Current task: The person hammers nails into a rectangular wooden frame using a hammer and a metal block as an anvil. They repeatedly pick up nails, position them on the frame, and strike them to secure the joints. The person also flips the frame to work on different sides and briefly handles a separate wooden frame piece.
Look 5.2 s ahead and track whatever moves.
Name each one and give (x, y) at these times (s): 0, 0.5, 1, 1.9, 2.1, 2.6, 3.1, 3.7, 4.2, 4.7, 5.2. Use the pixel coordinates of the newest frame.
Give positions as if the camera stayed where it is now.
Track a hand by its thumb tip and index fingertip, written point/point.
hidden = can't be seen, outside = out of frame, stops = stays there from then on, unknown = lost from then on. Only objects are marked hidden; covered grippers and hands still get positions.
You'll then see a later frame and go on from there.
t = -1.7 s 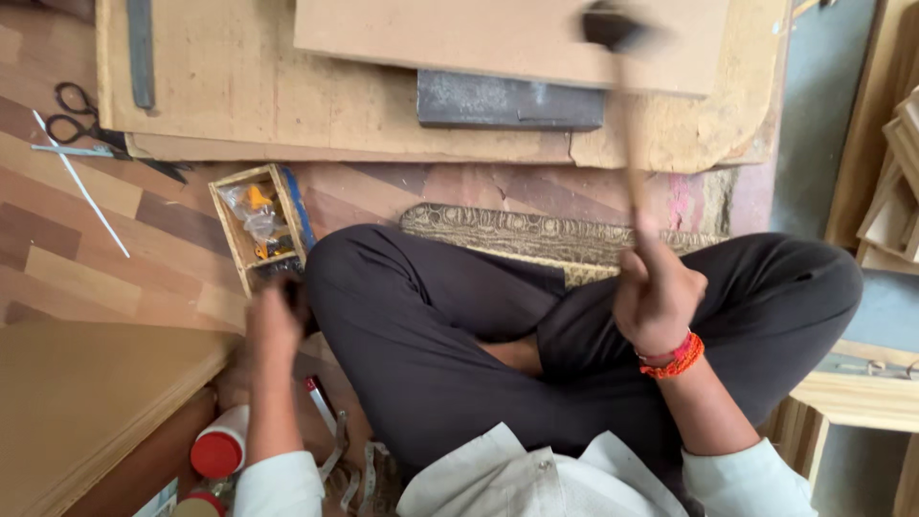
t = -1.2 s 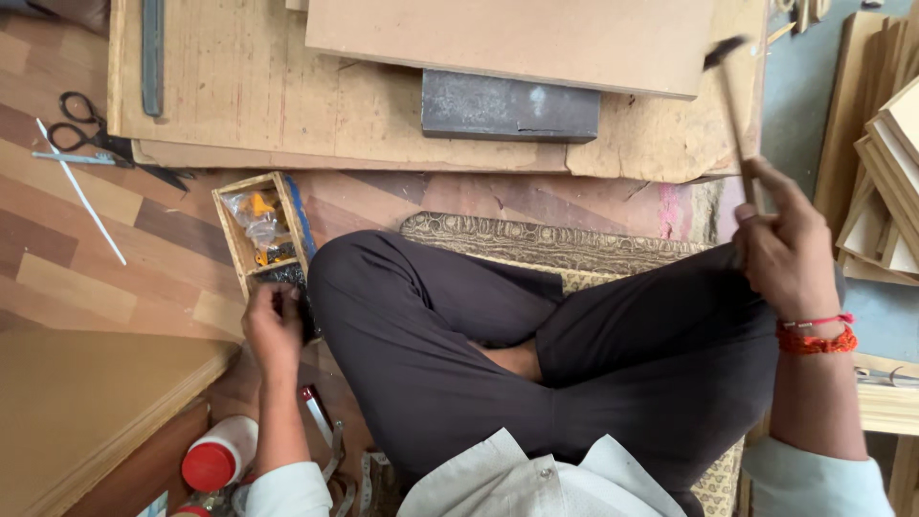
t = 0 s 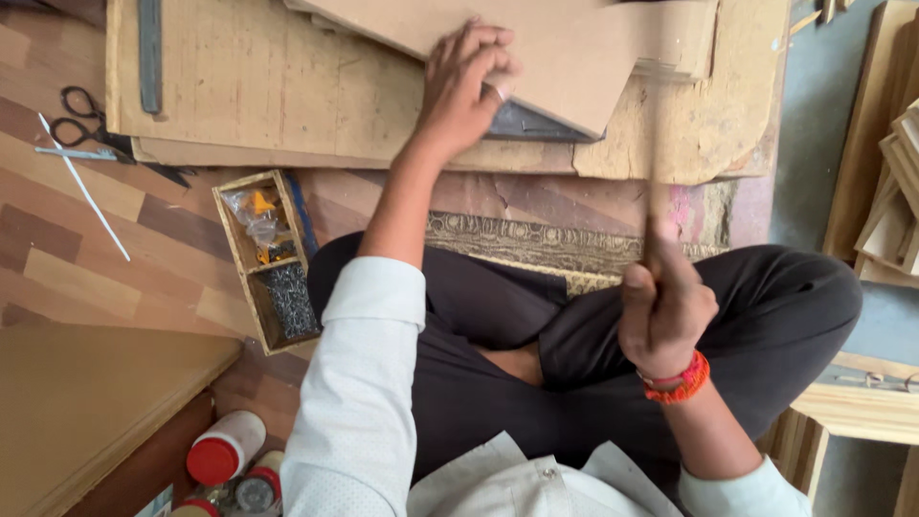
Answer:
wooden-handled hammer: (658, 144) (585, 168) (683, 193) (654, 191) (627, 198) (579, 183) (554, 187) (518, 151) (498, 129) (549, 115) (574, 192)
tan MDF board: (503, 40) (493, 28) outside (561, 20) (581, 29) (575, 36) (575, 36) (573, 19) (575, 22) (576, 23) (543, 33)
left hand: (502, 90)/(505, 76) (479, 73)/(507, 55) (595, 128)/(596, 55) (414, 129)/(393, 86) (426, 125)/(408, 78) (305, 301)/(301, 291) (283, 284)/(279, 286) (448, 80)/(439, 75) (446, 88)/(441, 77) (417, 79)/(420, 38) (379, 91)/(380, 52)
right hand: (627, 244)/(642, 200) (602, 259)/(607, 206) (670, 298)/(697, 247) (644, 295)/(673, 247) (627, 299)/(649, 249) (591, 267)/(603, 221) (573, 274)/(582, 224) (557, 241)/(555, 195) (543, 227)/(540, 182) (557, 221)/(559, 184) (598, 279)/(601, 231)

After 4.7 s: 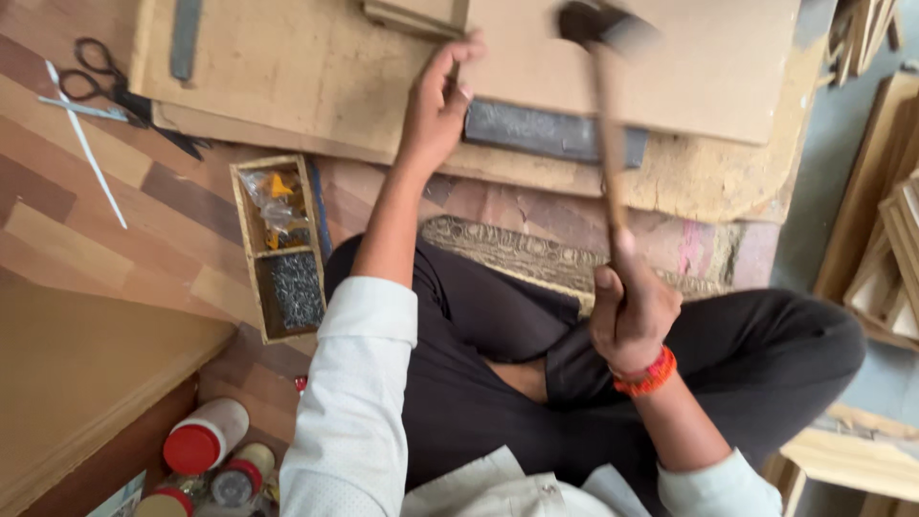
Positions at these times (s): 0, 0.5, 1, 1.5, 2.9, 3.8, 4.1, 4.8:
wooden-handled hammer: (609, 144) (609, 220) (643, 196) (617, 204) (558, 180) (533, 158) (601, 192) (646, 207)
tan MDF board: (629, 57) (590, 61) (532, 54) (531, 66) (527, 64) (527, 60) stops
left hand: (464, 87)/(478, 49) (422, 94)/(432, 55) (298, 281)/(297, 279) (311, 297)/(311, 287) (472, 90)/(464, 90) (450, 90)/(470, 75) (371, 167)/(370, 136) (295, 270)/(289, 269)
right hand: (599, 247)/(611, 212) (623, 307)/(632, 261) (643, 294)/(659, 255) (629, 295)/(641, 252) (586, 278)/(593, 232) (569, 252)/(569, 207) (617, 280)/(624, 235) (650, 297)/(665, 250)

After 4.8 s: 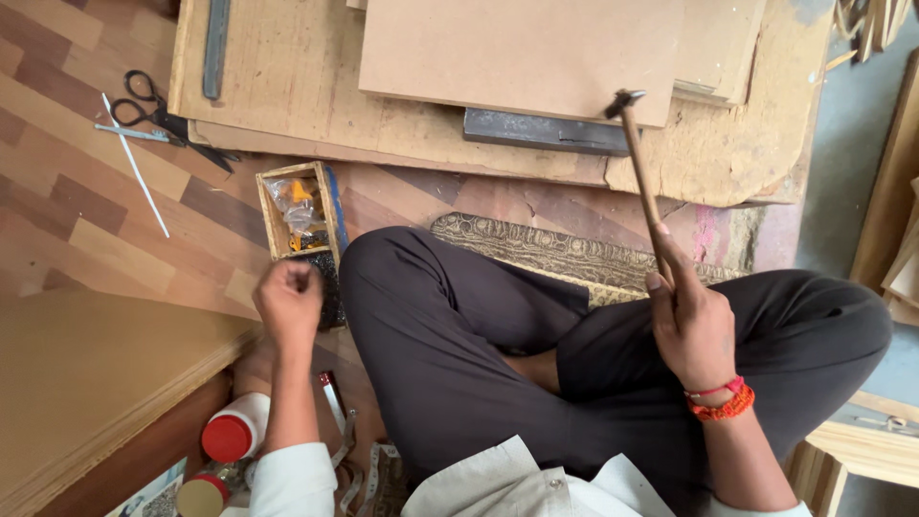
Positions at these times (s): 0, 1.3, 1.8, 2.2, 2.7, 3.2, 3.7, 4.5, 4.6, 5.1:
wooden-handled hammer: (643, 187) (621, 159) (710, 204) (637, 185) (614, 210) (641, 180) (635, 149) (605, 213) (588, 283) (559, 356)
tan MDF board: (520, 52) (521, 62) (519, 62) (463, 57) (459, 59) (454, 56) (453, 49) (457, 37) (464, 25) outside
left hand: (314, 267)/(308, 266) (524, 120)/(538, 99) (443, 167)/(437, 136) (333, 286)/(329, 267) (352, 208)/(348, 190) (561, 108)/(558, 99) (534, 95)/(556, 72) (508, 93)/(521, 52) (449, 75)/(397, 59) outside
right hand: (653, 277)/(665, 229) (633, 273)/(650, 232) (699, 291)/(719, 247) (649, 273)/(659, 224) (633, 297)/(641, 250) (650, 280)/(666, 237) (650, 254)/(666, 218) (615, 305)/(626, 252) (607, 358)/(610, 309) (727, 293)/(782, 251)

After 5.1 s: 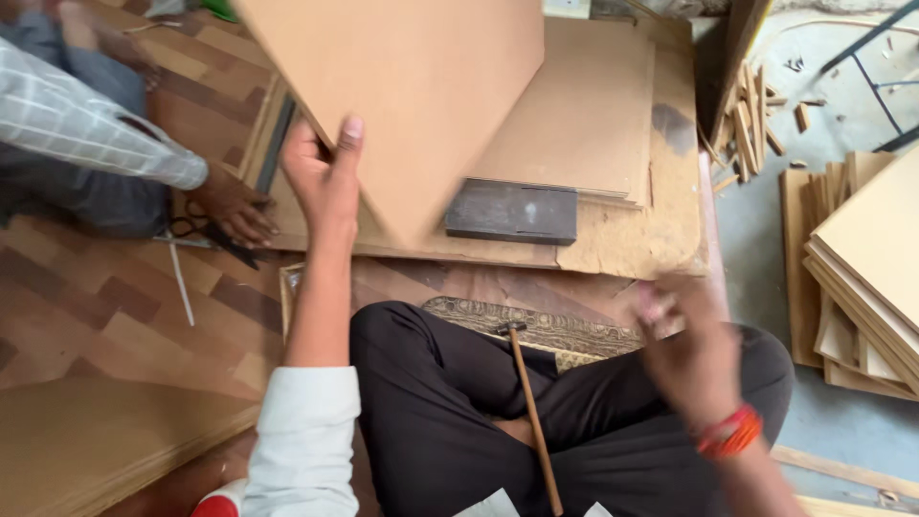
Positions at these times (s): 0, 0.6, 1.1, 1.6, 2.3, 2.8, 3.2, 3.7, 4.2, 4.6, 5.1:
wooden-handled hammer: (534, 414) (534, 414) (534, 414) (534, 414) (534, 389) (508, 254) (514, 243) (504, 258) (595, 284) (585, 274) (578, 274)
tan MDF board: (402, 86) (511, 104) (520, 122) (529, 145) (546, 166) (547, 173) (547, 172) (547, 173) (508, 177) stops
left hand: (355, 111)/(343, 110) (334, 103)/(300, 50) (337, 354)/(337, 343) (331, 358)/(326, 357) (434, 225)/(436, 218) (466, 220)/(461, 212) (446, 214)/(450, 200) (445, 213)/(450, 193) (397, 214)/(388, 200) (330, 367)/(328, 360) (321, 357)/(320, 354)
right hand: (633, 317)/(656, 278) (639, 181)/(678, 139) (611, 117)/(627, 86) (596, 223)/(591, 187) (524, 399)/(521, 343) (540, 303)/(531, 270) (541, 300)/(532, 269) (541, 311)/(521, 278) (611, 338)/(608, 300) (601, 328)/(600, 291) (596, 325)/(594, 290)

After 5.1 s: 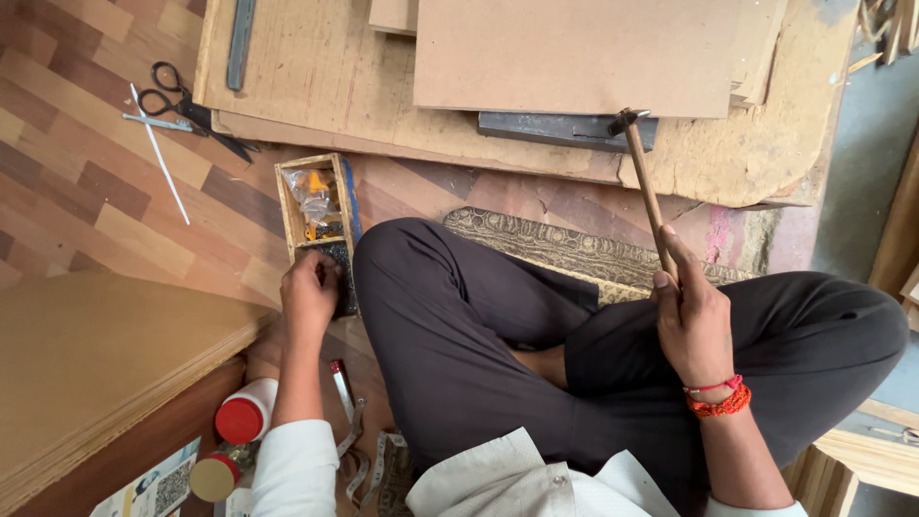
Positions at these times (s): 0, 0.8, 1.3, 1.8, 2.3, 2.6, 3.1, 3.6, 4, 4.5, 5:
wooden-handled hammer: (649, 201) (607, 175) (648, 141) (589, 169) (613, 182) (750, 168) (732, 173) (645, 188) (640, 177) (697, 183) (631, 192)
tan MDF board: (574, 55) (572, 57) (572, 60) (573, 53) (571, 48) (573, 57) (558, 55) (558, 56) (555, 58) (552, 62) (557, 52)
left hand: (331, 268)/(330, 264) (523, 93)/(515, 95) (511, 107)/(516, 92) (500, 108)/(515, 80) (485, 129)/(495, 100) (328, 268)/(330, 257) (330, 273)/(329, 272) (580, 106)/(575, 101) (585, 116)/(583, 111) (568, 107)/(585, 80) (570, 109)/(591, 57)
right hand: (662, 270)/(670, 228) (625, 252)/(628, 209) (648, 231)/(662, 195) (610, 250)/(607, 208) (631, 253)/(628, 208) (735, 248)/(757, 198) (723, 252)/(745, 207) (656, 270)/(664, 221) (663, 262)/(669, 222) (702, 259)/(721, 226) (650, 279)/(653, 227)

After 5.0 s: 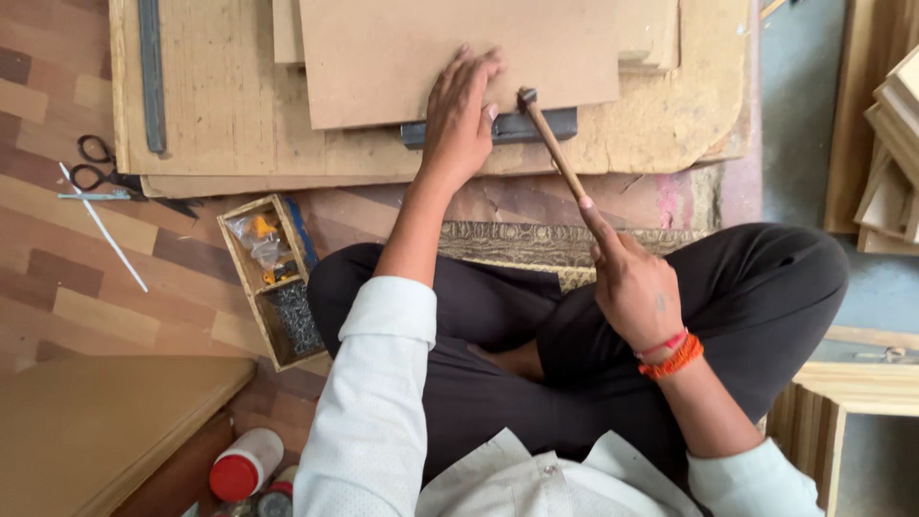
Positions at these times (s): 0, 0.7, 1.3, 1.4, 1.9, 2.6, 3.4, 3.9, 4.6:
wooden-handled hammer: (569, 175) (620, 160) (575, 169) (573, 165) (579, 177) (599, 143) (584, 154) (553, 285) (642, 424)
tan MDF board: (459, 55) outside (399, 66) (401, 72) (398, 75) (398, 80) (396, 62) outside (587, 123)
left hand: (491, 105)/(498, 52) (327, 319)/(312, 302) (296, 310)/(291, 310) (285, 303)/(285, 300) (510, 114)/(503, 115) (523, 104)/(512, 98) (494, 102)/(509, 51) (373, 102)/(288, 92) (503, 344)/(472, 267)
right hand: (600, 258)/(592, 208) (643, 242)/(644, 185) (603, 241)/(600, 198) (602, 239)/(600, 198) (604, 251)/(603, 206) (616, 235)/(619, 198) (615, 245)/(617, 206) (578, 342)/(568, 297) (594, 369)/(679, 306)

